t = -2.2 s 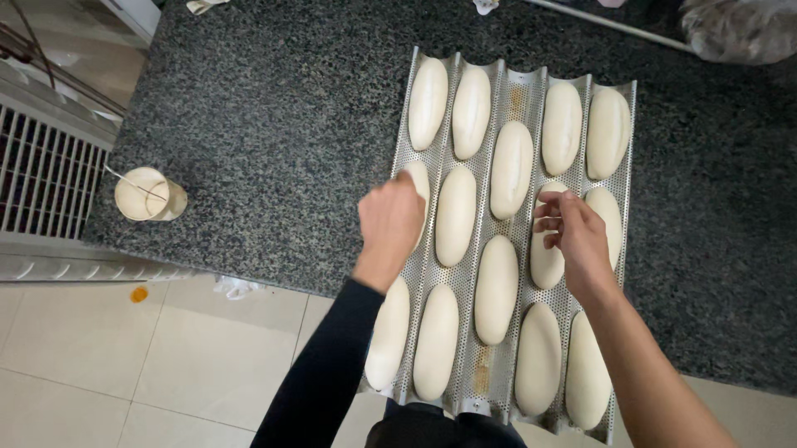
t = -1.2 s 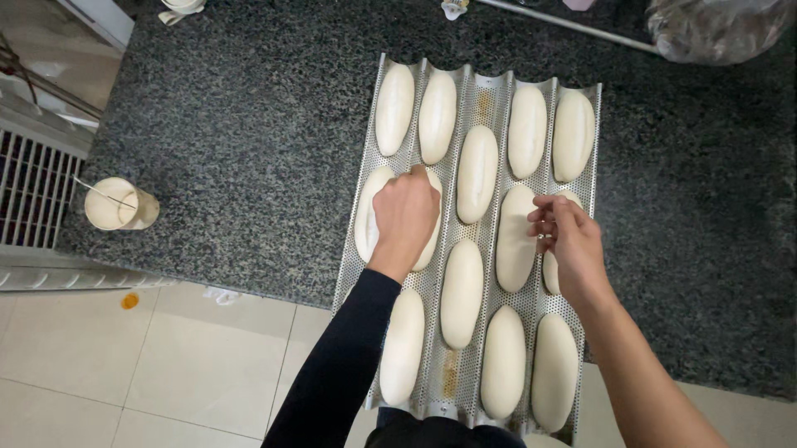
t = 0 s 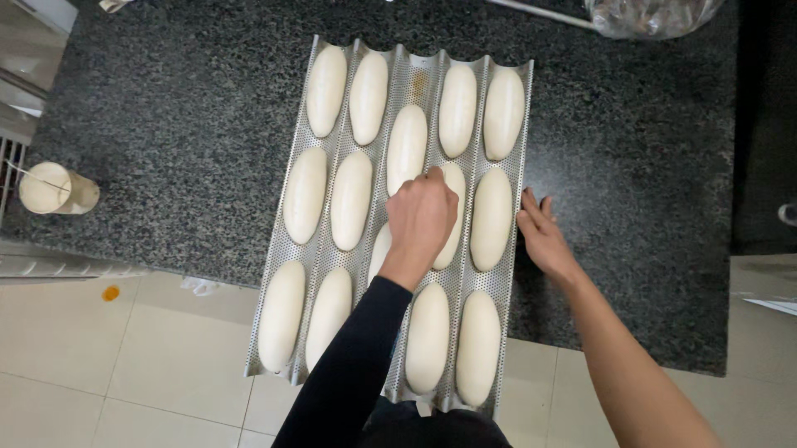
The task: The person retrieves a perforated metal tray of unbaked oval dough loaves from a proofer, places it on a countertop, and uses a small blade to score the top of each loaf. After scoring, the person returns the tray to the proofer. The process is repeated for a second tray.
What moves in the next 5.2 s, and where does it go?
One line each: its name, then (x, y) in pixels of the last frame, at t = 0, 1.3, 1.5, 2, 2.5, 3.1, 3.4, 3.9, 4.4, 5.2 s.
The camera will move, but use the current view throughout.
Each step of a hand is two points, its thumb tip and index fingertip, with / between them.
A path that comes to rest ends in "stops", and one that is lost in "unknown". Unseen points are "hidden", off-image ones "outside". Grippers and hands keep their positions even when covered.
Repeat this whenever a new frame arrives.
small razor blade: hidden hidden hidden hidden (298, 320) hidden hidden hidden hidden (284, 377)
left hand: (444, 187)/(437, 188) (503, 189)/(494, 191) (510, 186)/(501, 185) (480, 287)/(471, 288) (297, 331)/(288, 340) (229, 309)/(220, 312) (236, 298)/(229, 298) (237, 400)/(228, 397) (285, 321)/(275, 319) (286, 397)/(274, 400)
right hand: (520, 214)/(521, 191) (514, 214)/(517, 193) (514, 215)/(515, 192) (505, 211)/(507, 189) (514, 198)/(504, 192) (396, 243)/(386, 232) (387, 253)/(376, 241) (367, 255)/(357, 246) (378, 260)/(367, 249) (382, 254)/(371, 245)

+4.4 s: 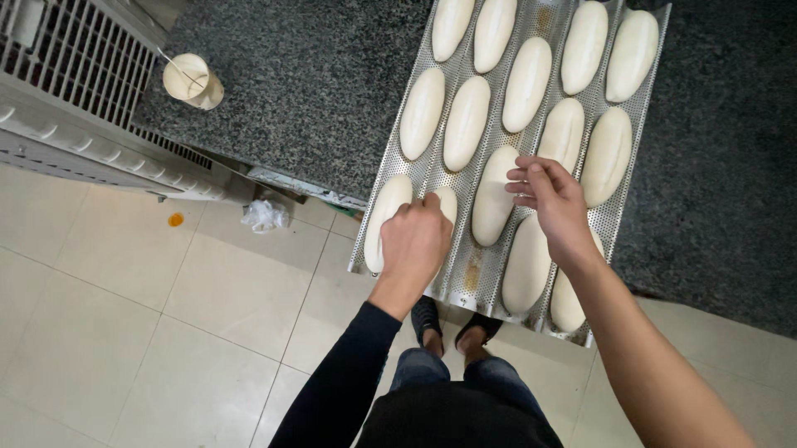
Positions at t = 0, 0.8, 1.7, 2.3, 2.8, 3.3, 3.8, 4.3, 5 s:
small razor blade: hidden (472, 257) (546, 219) (628, 177) hidden hidden hidden hidden hidden
left hand: (440, 215)/(431, 213) (430, 285)/(419, 286) (451, 170)/(447, 171) (453, 246)/(444, 248) (472, 245)/(462, 249) (503, 215)/(494, 215) (498, 213)/(492, 212) (500, 288)/(488, 288) (541, 232)/(532, 231)
right hand: (534, 166)/(518, 162) (535, 164)/(518, 161) (567, 175)/(548, 172) (590, 179)/(575, 174) (586, 208)/(574, 197) (599, 209)/(581, 194) (595, 205)/(579, 190) (589, 198)/(573, 183) (579, 200)/(562, 185)

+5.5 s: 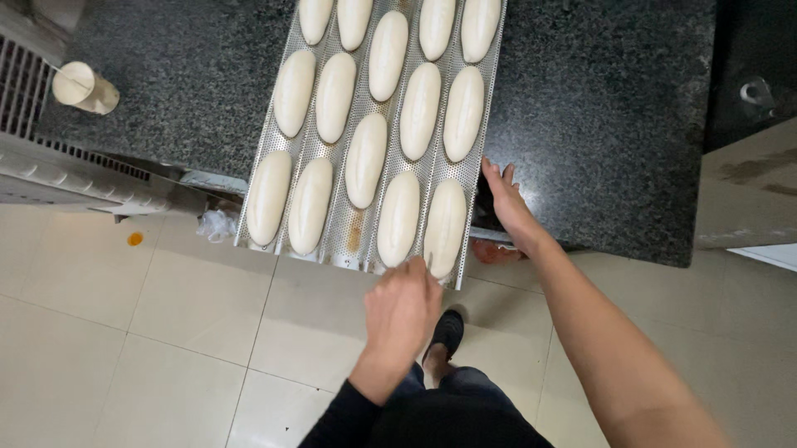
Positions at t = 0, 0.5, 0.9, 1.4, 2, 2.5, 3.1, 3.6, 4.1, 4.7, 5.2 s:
perforated metal tray of dough loaves: (379, 108) (379, 108) (379, 108) (379, 108) (379, 108) (379, 108) (318, 101) (303, 133) (414, 266) outside outside
small razor blade: (430, 261) (103, 215) (45, 145) (51, 103) (5, 96) (5, 96) (5, 96) (5, 96) hidden hidden hidden
left hand: (430, 277)/(420, 280) (265, 219)/(262, 221) (164, 164)/(173, 169) (158, 146)/(166, 146) (248, 166)/(261, 174) (241, 156)/(258, 169) (191, 131)/(242, 150) (168, 145)/(228, 170) (257, 179)/(306, 214) outside outside
right hand: (494, 165)/(484, 157) (485, 103)/(474, 103) (281, 30)/(276, 38) (252, 36)/(250, 44) (367, 34)/(361, 41) (496, 173)/(486, 183) (461, 183)/(427, 193) (453, 251)/(407, 232) outside/(461, 420) outside outside

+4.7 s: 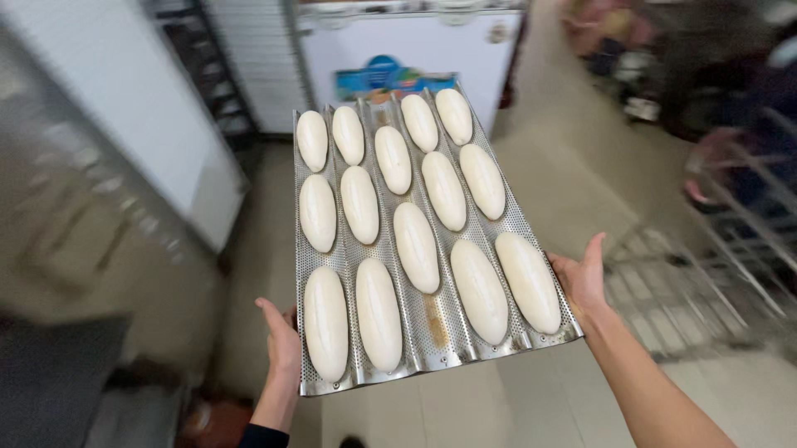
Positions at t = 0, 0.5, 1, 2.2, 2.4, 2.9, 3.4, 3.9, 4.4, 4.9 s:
perforated metal tray of dough loaves: (408, 209) (584, 189) (661, 203) (701, 237) (704, 238) (692, 233) (712, 239) (716, 250) outside hidden
left hand: (259, 299)/(293, 308) (430, 184)/(448, 215) (523, 150)/(534, 191) (633, 139)/(634, 178) (626, 134)/(635, 161) (600, 153)/(604, 175) (636, 152)/(639, 170) (667, 147)/(665, 171) (666, 119)/(666, 145) (518, 44)/(517, 62)
right hand: (602, 229)/(518, 252) (780, 344)/(663, 317) (781, 419)/(680, 368) outside/(781, 330) outside/(793, 358) (719, 332)/(703, 326) (786, 328)/(773, 317) outside (780, 310)/(758, 301) (669, 59)/(666, 69)

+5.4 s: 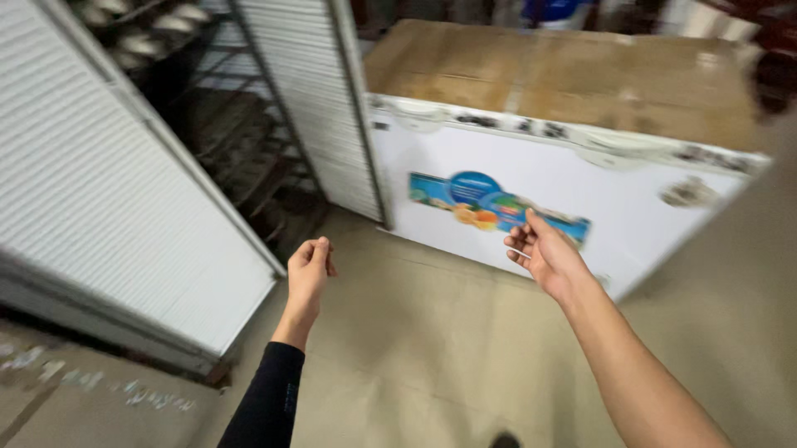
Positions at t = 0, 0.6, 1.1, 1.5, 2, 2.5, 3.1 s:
perforated metal tray of dough loaves: (159, 37) (159, 37) (159, 37) (159, 37) (149, 44) (146, 30) (185, 41)
left hand: (324, 238)/(332, 251) (211, 149)/(226, 157) (166, 101)/(174, 106) (137, 60)/(146, 72) (122, 63)/(131, 84) (135, 62)/(130, 86) (184, 98)/(195, 116)
right hand: (529, 214)/(520, 225) (333, 81)/(344, 100) (247, 43)/(248, 61) (215, 19)/(227, 40) (194, 31)/(202, 46) (208, 32)/(215, 44) (290, 41)/(283, 65)

